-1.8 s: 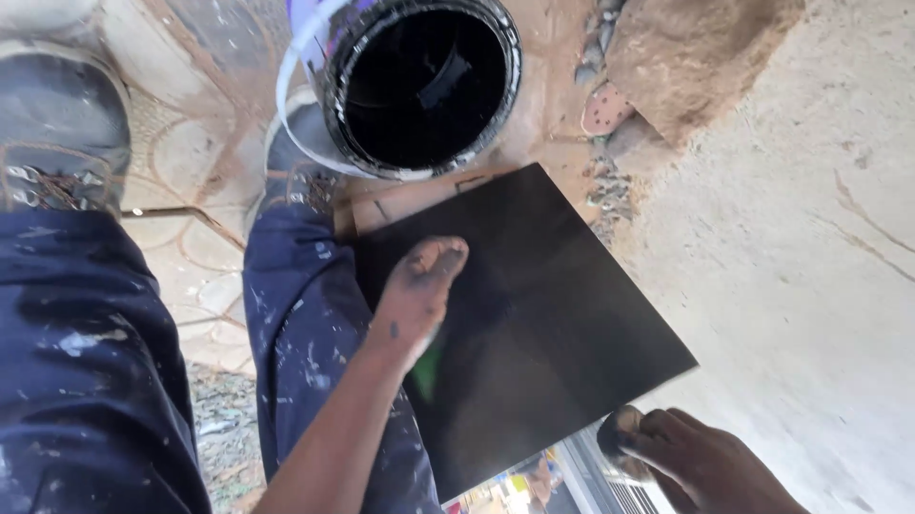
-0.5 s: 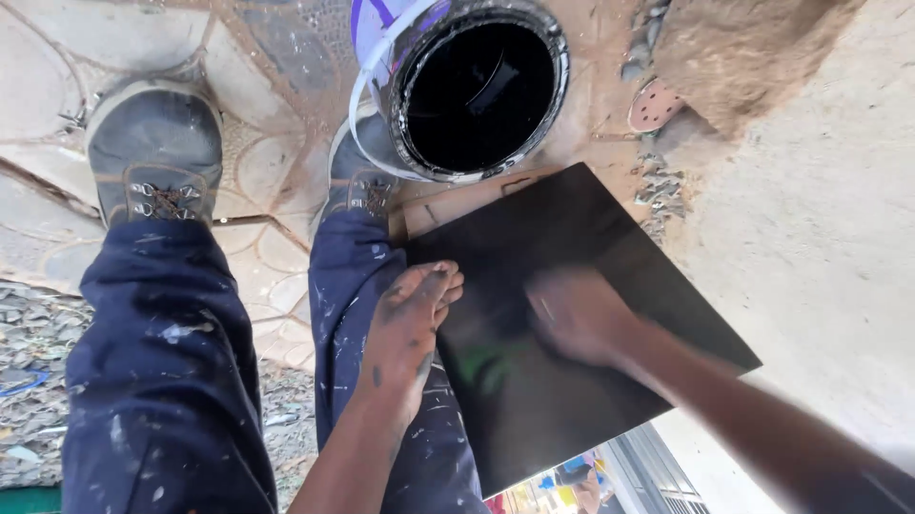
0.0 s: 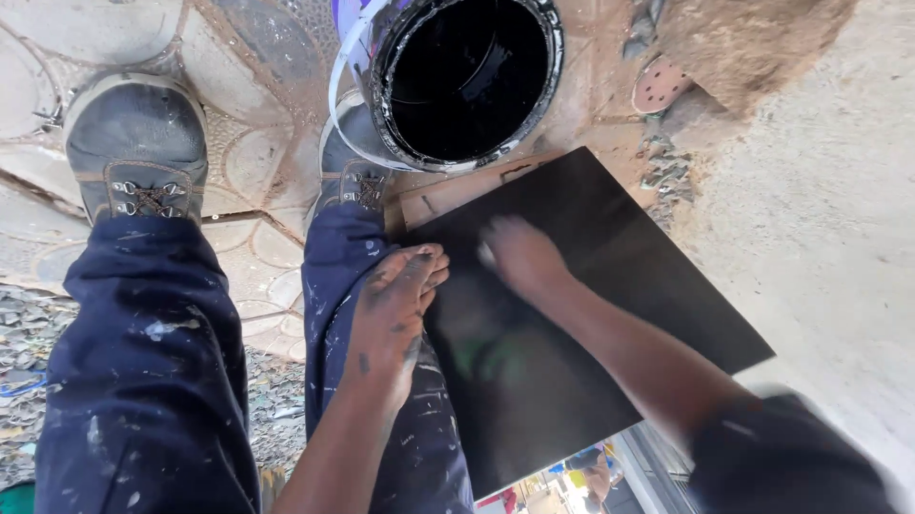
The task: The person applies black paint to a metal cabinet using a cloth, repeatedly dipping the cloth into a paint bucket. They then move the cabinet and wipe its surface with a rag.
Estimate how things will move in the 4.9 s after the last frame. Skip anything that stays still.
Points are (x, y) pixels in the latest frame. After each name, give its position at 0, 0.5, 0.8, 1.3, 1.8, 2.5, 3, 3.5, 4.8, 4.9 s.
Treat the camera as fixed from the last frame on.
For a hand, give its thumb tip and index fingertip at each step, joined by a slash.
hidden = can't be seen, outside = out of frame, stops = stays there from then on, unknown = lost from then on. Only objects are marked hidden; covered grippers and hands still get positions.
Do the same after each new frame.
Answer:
black paint-soaked cloth pad: (489, 248) (607, 462) outside (727, 417) (599, 491) outside (703, 399) outside outside outside
left hand: (436, 253)/(441, 251) (499, 355)/(505, 335) (589, 506)/(573, 473) (521, 512)/(502, 488) (526, 502)/(510, 479) (515, 504)/(504, 481) outside/(504, 495) outside/(501, 502) outside outside
right hand: (490, 253)/(487, 233) (636, 492)/(638, 489) outside (735, 418)/(753, 411) (611, 501)/(613, 507) outside/(492, 489) (710, 398)/(712, 377) outside outside outside

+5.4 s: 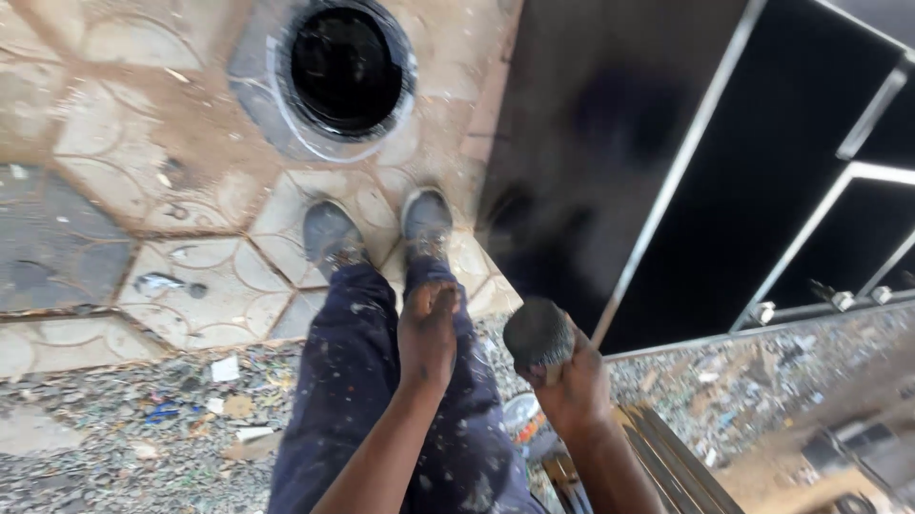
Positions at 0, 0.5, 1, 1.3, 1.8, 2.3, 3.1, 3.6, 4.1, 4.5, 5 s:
black paint-soaked cloth pad: (539, 337) (416, 130) (462, 230) (471, 287) outside hidden hidden hidden hidden hidden hidden
purple paint bucket with white handle: (345, 71) (345, 71) (353, 84) (371, 150) outside hidden hidden hidden hidden hidden hidden
left hand: (448, 289)/(456, 286) (313, 142)/(285, 131) (343, 134)/(342, 132) (374, 174)/(375, 170) outside unknown
right hand: (559, 328)/(548, 313) (445, 117)/(435, 137) (489, 225)/(484, 254) (516, 287)/(485, 271) outside unknown

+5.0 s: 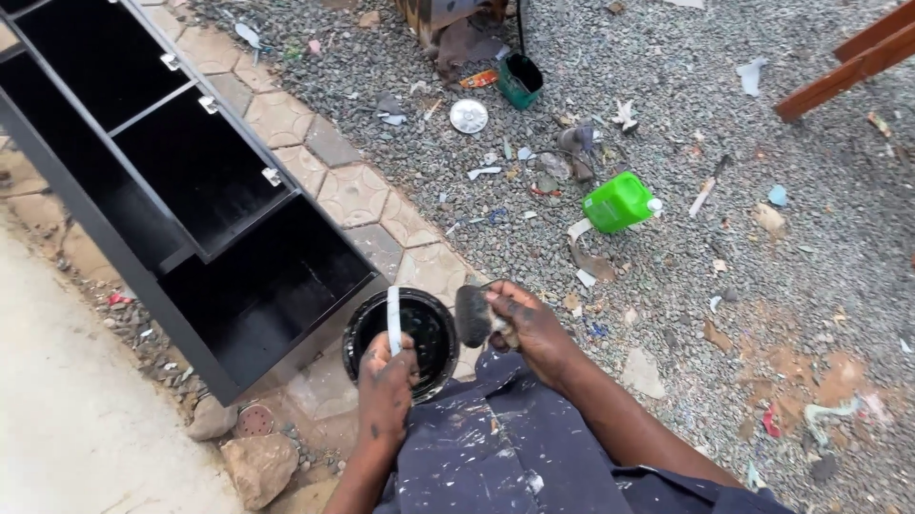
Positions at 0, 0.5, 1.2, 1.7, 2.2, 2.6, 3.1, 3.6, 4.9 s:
black paint-soaked cloth pad: (476, 316) (516, 308) (532, 305) (544, 307) (551, 296) (533, 278) (520, 272) (537, 226) (543, 117)
purple paint bucket with white handle: (400, 343) (436, 353) (489, 351) (514, 338) (529, 315) (516, 309) (506, 286) (523, 237) (509, 137)
left hand: (411, 353)/(415, 347) (469, 370)/(471, 363) (519, 373)/(513, 360) (521, 353)/(525, 328) (520, 338)/(538, 327) (512, 350)/(509, 337) (490, 347)/(501, 344) (510, 293)/(514, 297) (463, 133)/(465, 139)
right hand: (491, 297)/(482, 306) (541, 292)/(525, 283) (569, 333)/(552, 291) (587, 321)/(569, 332) (579, 299)/(591, 325) (556, 275)/(553, 296) (517, 262)/(519, 272) (532, 210)/(533, 221) (533, 92)/(537, 106)

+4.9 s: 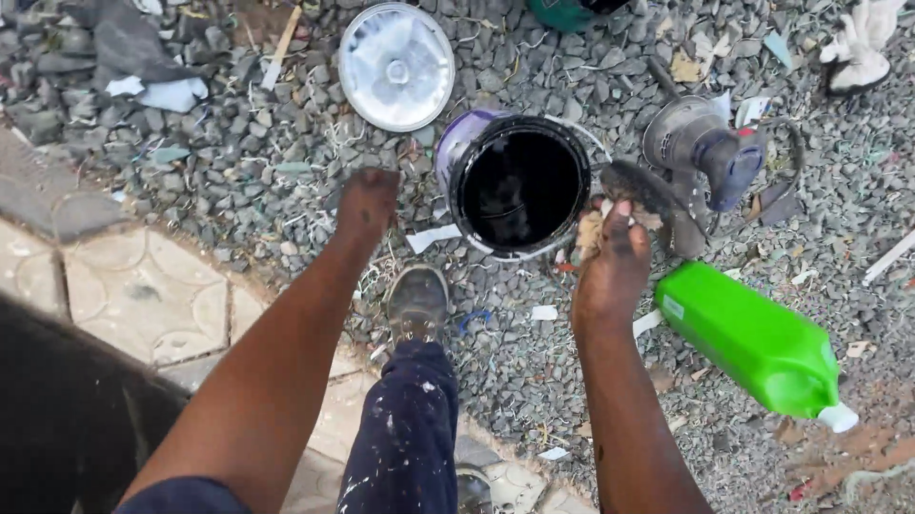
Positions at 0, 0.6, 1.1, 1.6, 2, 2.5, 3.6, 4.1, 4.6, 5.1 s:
black paint-soaked cloth pad: (629, 197) (601, 228) (614, 244) (563, 236) (548, 257) stops
round silver metal lid: (396, 67) (396, 67) (461, 148) (545, 209) stops
long glossy black cabinet: (71, 421) (71, 421) (71, 421) (71, 421) (71, 421) (71, 421) (71, 421) (71, 421) (71, 421) outside
left hand: (385, 180)/(394, 187) (367, 132)/(376, 137) (415, 227)/(425, 236) (474, 304)/(490, 309) (428, 469)/(434, 454) outside outside outside outside outside
right hand: (622, 194)/(620, 201) (591, 237)/(598, 236) (608, 271)/(647, 263) (569, 273)/(576, 239) (511, 434)/(537, 399) outside outside outside outside outside

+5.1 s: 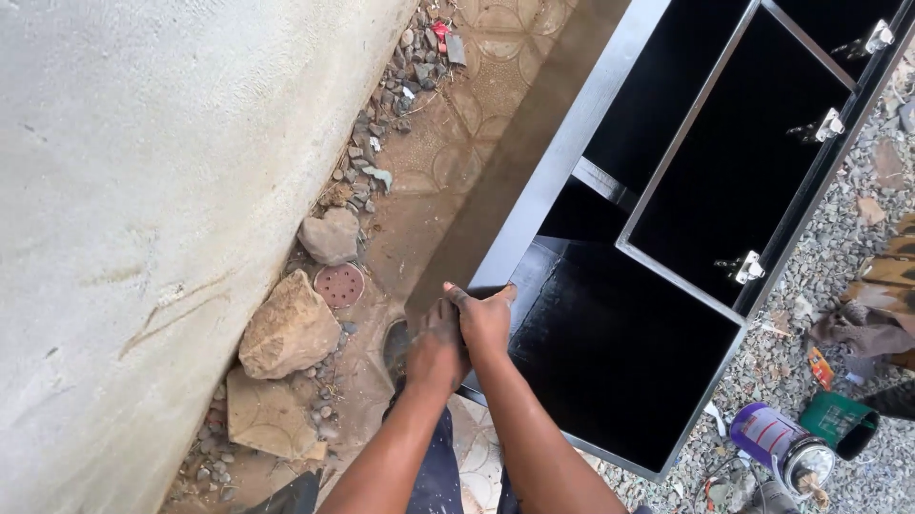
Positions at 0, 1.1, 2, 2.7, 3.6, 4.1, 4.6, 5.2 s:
long glossy black cabinet: (672, 193) (667, 177) (636, 152) (666, 169) (684, 214) (756, 259) (764, 257) (803, 234)
left hand: (467, 343)/(450, 299) (464, 311)/(454, 275) (516, 287)/(501, 241) (650, 375)/(611, 285) (661, 326)/(610, 264) (762, 398)/(718, 336) (777, 419)/(720, 340) outside
right hand: (443, 283)/(492, 289) (469, 270)/(504, 264) (546, 237)/(585, 246) (625, 337)/(640, 309) (771, 415)/(772, 422) (846, 475)/(824, 463) (828, 479)/(817, 470) outside

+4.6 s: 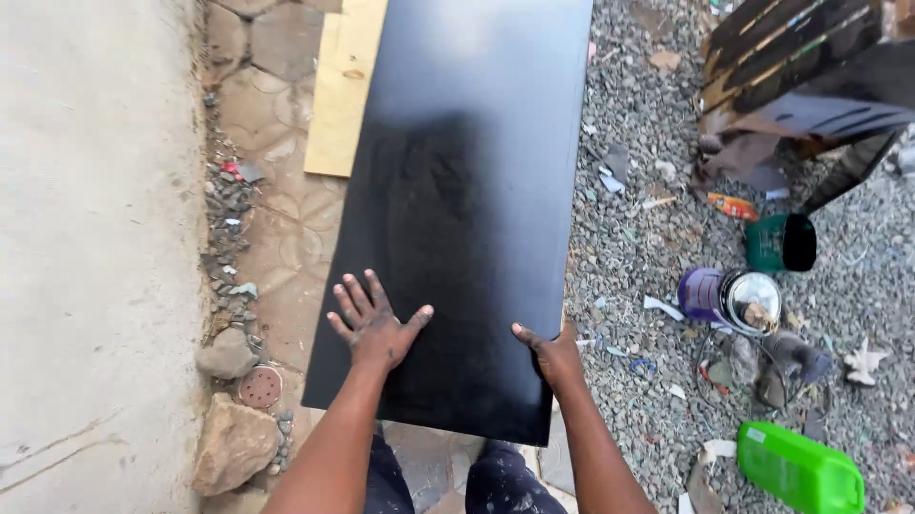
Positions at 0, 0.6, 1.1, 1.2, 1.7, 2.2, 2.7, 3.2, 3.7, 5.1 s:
long glossy black cabinet: (457, 186) (438, 74) stops
left hand: (430, 306)/(369, 275) (284, 480)/(290, 461) outside outside (667, 502)/(653, 476) outside outside outside outside outside
right hand: (511, 324)/(548, 319) outside outside outside outside outside outside outside outside outside

